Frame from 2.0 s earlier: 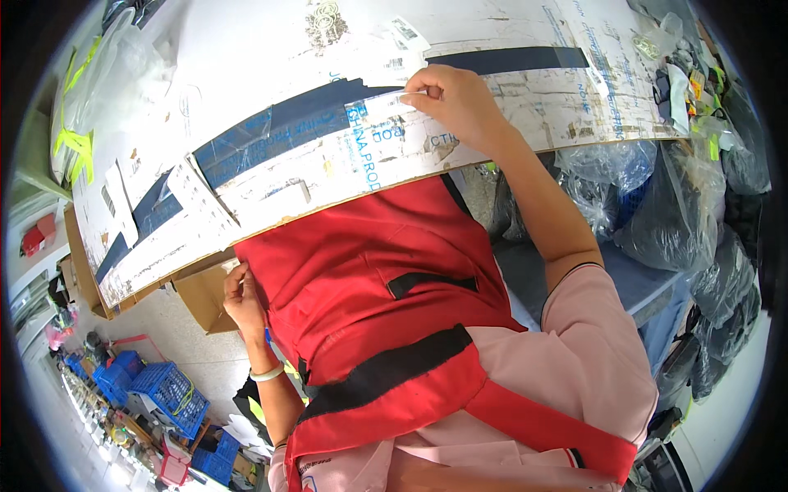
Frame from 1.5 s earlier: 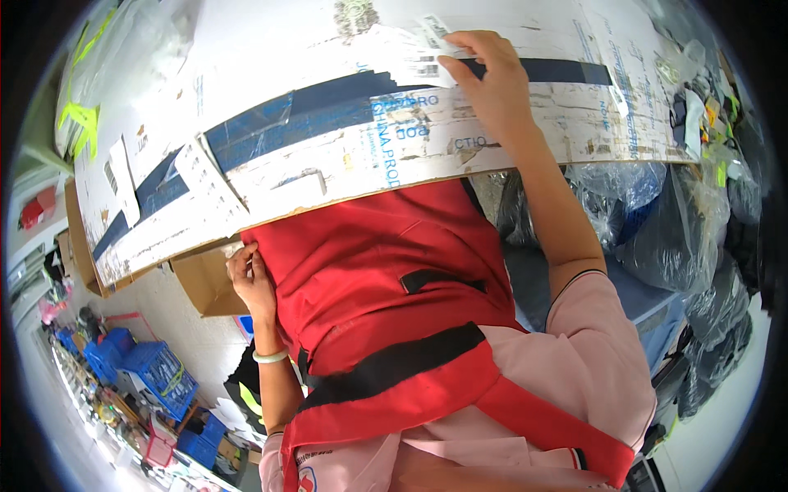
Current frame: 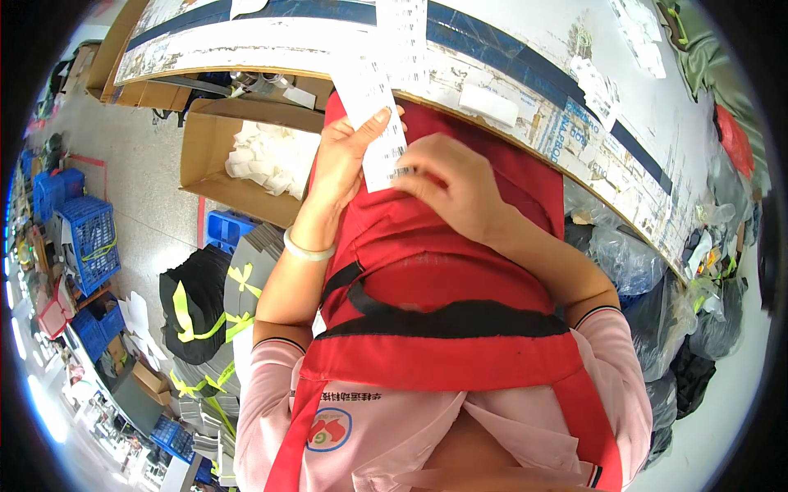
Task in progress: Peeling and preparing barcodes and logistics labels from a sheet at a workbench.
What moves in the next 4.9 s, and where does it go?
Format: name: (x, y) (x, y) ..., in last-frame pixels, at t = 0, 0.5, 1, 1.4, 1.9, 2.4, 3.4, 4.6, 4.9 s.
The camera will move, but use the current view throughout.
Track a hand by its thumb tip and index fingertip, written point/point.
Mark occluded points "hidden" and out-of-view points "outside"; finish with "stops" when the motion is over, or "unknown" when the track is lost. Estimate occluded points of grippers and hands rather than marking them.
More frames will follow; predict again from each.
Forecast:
white barcode label backing strip: (373, 121) (396, 182) (404, 179) (410, 194) (428, 184) (407, 175) (410, 176) (402, 171) (413, 170)
small barcode sticker: hidden (410, 143) (431, 155) (444, 173) (451, 144) (490, 99) (482, 96) (594, 104) hidden
small barcode sticker: hidden hidden hidden hidden (452, 167) (437, 146) (440, 148) (439, 145) (449, 146)
small barcode sticker: hidden hidden hidden hidden (441, 187) (427, 165) (430, 167) (429, 165) (437, 166)
small barcode sticker: hidden hidden hidden hidden (432, 204) (420, 184) (422, 187) (424, 184) (430, 185)
left hand: (384, 116)/(398, 114) (420, 152)/(427, 153) (429, 158)/(436, 155) (445, 176)/(447, 169) (446, 160)/(451, 155) (421, 140)/(428, 140) (424, 141)/(431, 142) (422, 137)/(428, 135) (427, 139)/(434, 139)
right hand: (396, 191)/(404, 175) (446, 136)/(443, 135) (461, 152)/(449, 155) (455, 179)/(441, 187) (476, 143)/(467, 145) (506, 99)/(503, 106) (496, 97)/(495, 104) (606, 104)/(605, 112) (600, 111)/(614, 128)

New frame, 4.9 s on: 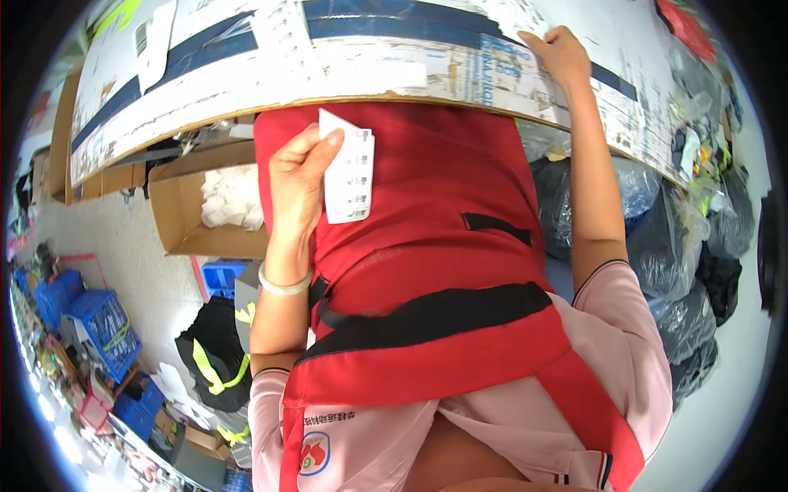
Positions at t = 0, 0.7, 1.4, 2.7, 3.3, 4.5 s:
white barcode label backing strip: (348, 170) (345, 176) (368, 176) (372, 177) (372, 176) (361, 172)
small barcode sticker: (361, 135) (347, 145) (391, 72) (386, 71) (381, 75) hidden
small barcode sticker: (356, 181) (350, 182) (374, 176) (378, 178) (378, 179) (367, 179)
left hand: (336, 138)/(344, 135) (328, 131)/(345, 135) (327, 127)/(342, 141) (338, 129)/(350, 143) (339, 129)/(351, 142) (329, 134)/(333, 110)
right hand: (523, 37)/(546, 49) (370, 149)/(364, 143) (406, 66)/(404, 71) (400, 64)/(401, 70) (396, 69)/(398, 73) (370, 169)/(378, 172)

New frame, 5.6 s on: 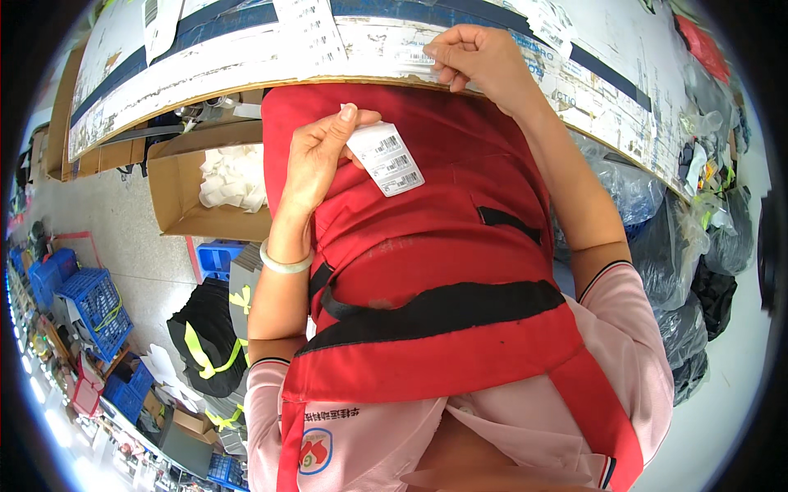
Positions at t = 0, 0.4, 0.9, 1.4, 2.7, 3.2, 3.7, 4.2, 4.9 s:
white barcode label backing strip: (383, 153) (384, 152) (384, 153) (382, 154) (378, 137) (378, 141) (369, 151) stops
small barcode sticker: (383, 145) (385, 144) (384, 145) (383, 146) (387, 124) (382, 132) (412, 53) stops
left hand: (348, 109)/(376, 120) (354, 109)/(377, 116) (354, 110)/(377, 116) (349, 111)/(373, 117) (368, 122)/(374, 106) (366, 136)/(382, 134) (347, 115)/(375, 127) (355, 118)/(377, 126) (359, 120)/(381, 128)
right hand: (432, 49)/(431, 53) (425, 50)/(429, 57) (422, 49)/(425, 56) (425, 52)/(426, 58) (399, 149)/(401, 151) (400, 121)/(398, 119) (429, 46)/(430, 53) (425, 48)/(427, 54) (420, 55)/(423, 49)

